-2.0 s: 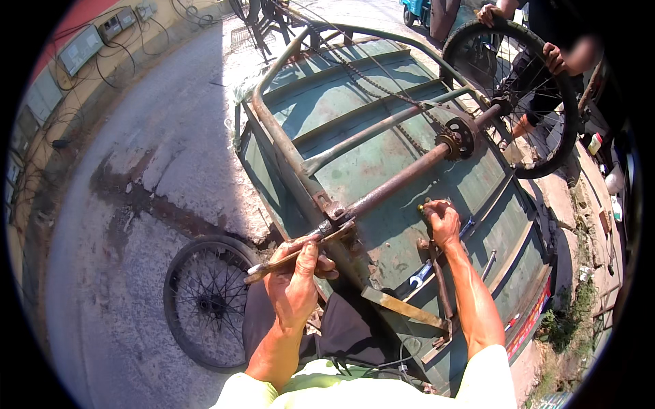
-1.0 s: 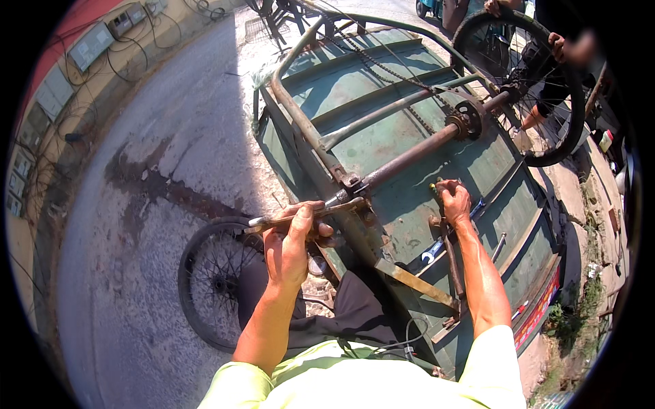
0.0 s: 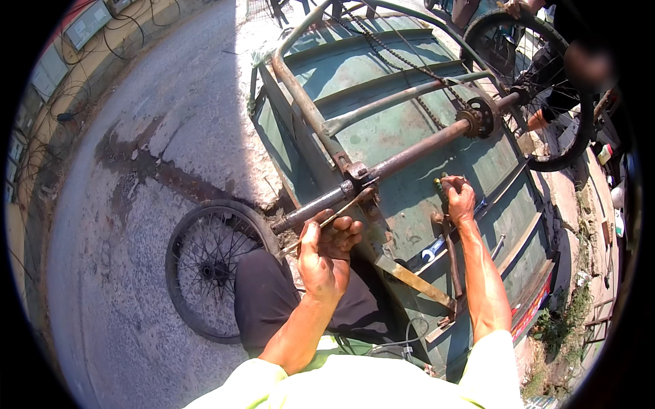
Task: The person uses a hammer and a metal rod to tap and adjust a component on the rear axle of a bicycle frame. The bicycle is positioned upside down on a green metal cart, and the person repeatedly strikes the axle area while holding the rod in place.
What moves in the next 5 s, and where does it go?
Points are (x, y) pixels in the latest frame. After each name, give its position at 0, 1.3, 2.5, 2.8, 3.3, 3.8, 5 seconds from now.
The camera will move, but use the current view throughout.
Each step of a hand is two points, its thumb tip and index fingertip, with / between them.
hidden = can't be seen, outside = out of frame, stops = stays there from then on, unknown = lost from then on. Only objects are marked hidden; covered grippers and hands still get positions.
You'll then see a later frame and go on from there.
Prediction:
large rusty open-ended wrench: (327, 221) (310, 199) (331, 218) (331, 218) (319, 213) (355, 223) (326, 194)
left hand: (307, 228)/(328, 213) (290, 202)/(318, 187) (306, 214)/(327, 212) (314, 212)/(330, 211) (303, 205)/(324, 205) (390, 202)/(384, 199) (338, 193)/(346, 184)

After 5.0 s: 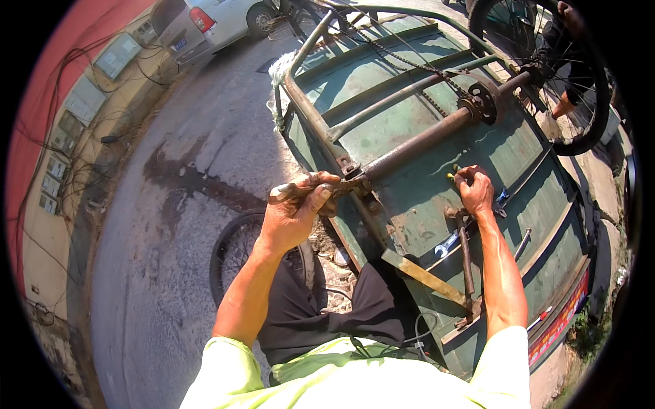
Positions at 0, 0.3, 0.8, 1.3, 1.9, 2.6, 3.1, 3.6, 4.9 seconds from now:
large rusty open-ended wrench: (315, 190) (318, 185) (354, 144) (369, 126) (300, 195) (358, 139) (293, 143) (307, 209) (296, 177)
left hand: (324, 189)/(334, 181) (331, 182)/(337, 177) (390, 118)/(391, 146) (419, 112)/(417, 140) (298, 208)/(336, 194) (400, 127)/(392, 148) (316, 113)/(346, 138) (306, 230)/(338, 214) (299, 168)/(333, 173)

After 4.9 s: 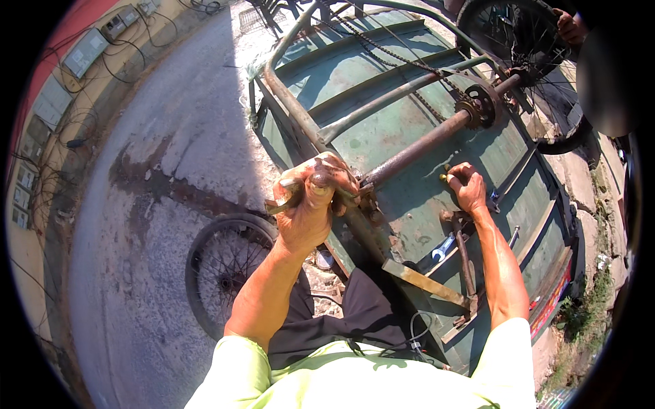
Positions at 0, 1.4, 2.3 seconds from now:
large rusty open-ended wrench: (307, 196) (390, 144) (444, 211)
left hand: (317, 187)/(350, 189) (428, 130)/(410, 160) (463, 211)/(445, 206)
right hand: (449, 177)/(451, 175) (448, 179)/(450, 177) (465, 164)/(462, 163)

